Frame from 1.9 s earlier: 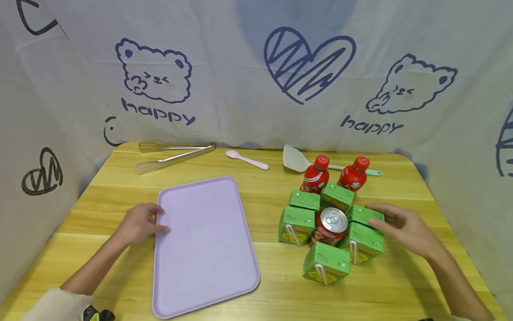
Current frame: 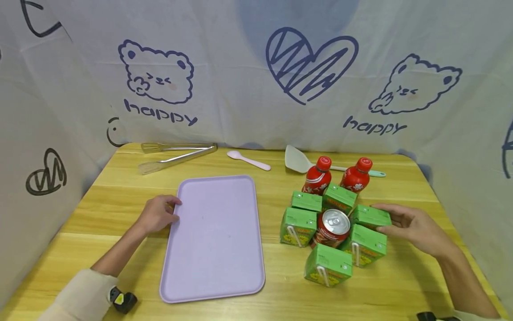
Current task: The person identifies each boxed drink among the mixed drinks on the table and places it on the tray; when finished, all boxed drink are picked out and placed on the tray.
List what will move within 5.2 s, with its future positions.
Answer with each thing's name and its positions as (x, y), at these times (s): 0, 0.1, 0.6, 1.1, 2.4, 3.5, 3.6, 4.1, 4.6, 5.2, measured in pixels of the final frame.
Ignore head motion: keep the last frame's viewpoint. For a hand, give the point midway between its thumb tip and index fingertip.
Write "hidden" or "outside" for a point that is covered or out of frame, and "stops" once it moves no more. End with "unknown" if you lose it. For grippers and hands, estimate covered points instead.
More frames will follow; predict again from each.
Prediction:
green juice box: (370, 219) (372, 218) (381, 210) (383, 199) (263, 188) (205, 185) (203, 185) (190, 182) stops
right hand: (367, 214) (369, 212) (382, 201) (382, 191) (263, 177) (207, 175) (205, 175) (192, 173) (191, 170) (202, 172)

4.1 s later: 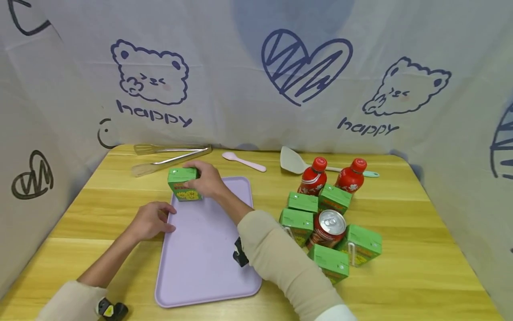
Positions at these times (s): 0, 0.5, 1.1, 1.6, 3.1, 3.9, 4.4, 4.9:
right hand: (187, 175) (186, 172) (197, 174) (220, 185) (325, 253) (325, 254) (324, 253) (321, 252)

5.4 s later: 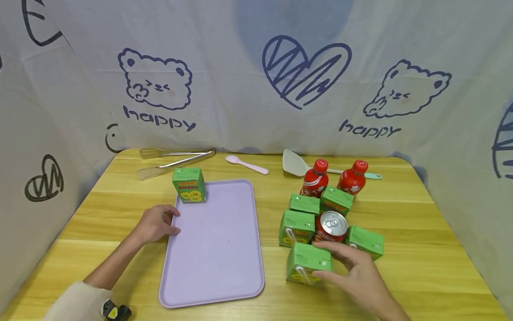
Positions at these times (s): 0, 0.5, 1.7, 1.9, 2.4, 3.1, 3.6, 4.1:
green juice box: (309, 264) (282, 255) (216, 219) (209, 214) (196, 206) (189, 203) stops
left hand: (182, 221) (180, 228) (178, 241) stops
right hand: (309, 252) (283, 243) (218, 207) (211, 202) (197, 195) (189, 191) stops

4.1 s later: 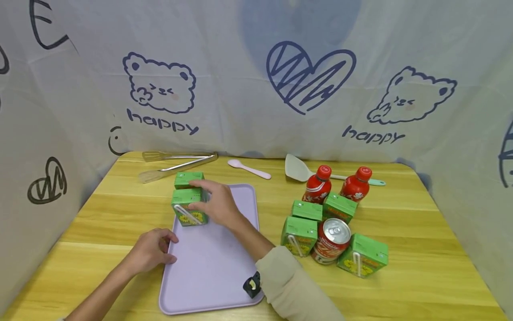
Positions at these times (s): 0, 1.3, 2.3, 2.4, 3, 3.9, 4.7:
green juice box: (364, 255) (364, 255) (364, 255) (368, 256) (369, 256) (371, 262) (328, 263)
right hand: (191, 193) (304, 216) (358, 240) (360, 243) (365, 243) (366, 248) (324, 249)

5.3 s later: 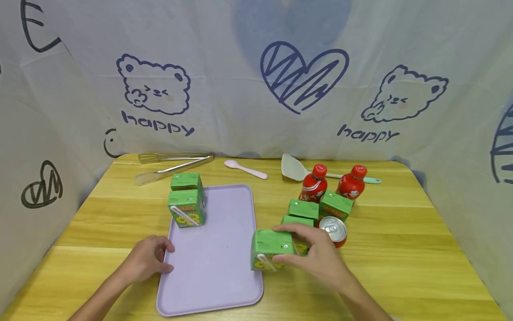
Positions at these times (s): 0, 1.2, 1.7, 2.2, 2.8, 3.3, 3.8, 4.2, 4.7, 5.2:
green juice box: (272, 251) (196, 233) (185, 232) stops
right hand: (271, 239) (196, 221) (185, 219) (183, 219) (192, 214) (243, 211) (300, 200) (332, 197) (333, 202) (333, 203)

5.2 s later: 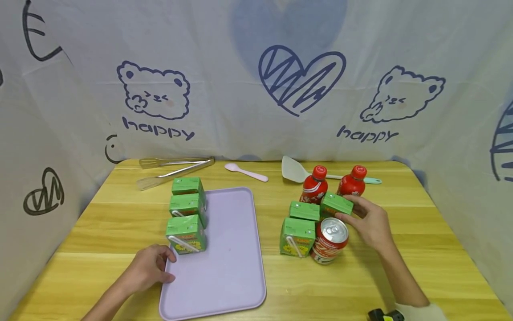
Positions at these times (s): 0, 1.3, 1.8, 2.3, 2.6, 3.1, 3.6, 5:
green juice box: (336, 207) (347, 202) (347, 193) (331, 186) (311, 186) (272, 187) (240, 184) (222, 192)
right hand: (334, 204) (346, 192) (347, 184) (334, 177) (314, 176) (275, 176) (244, 173) (226, 182)

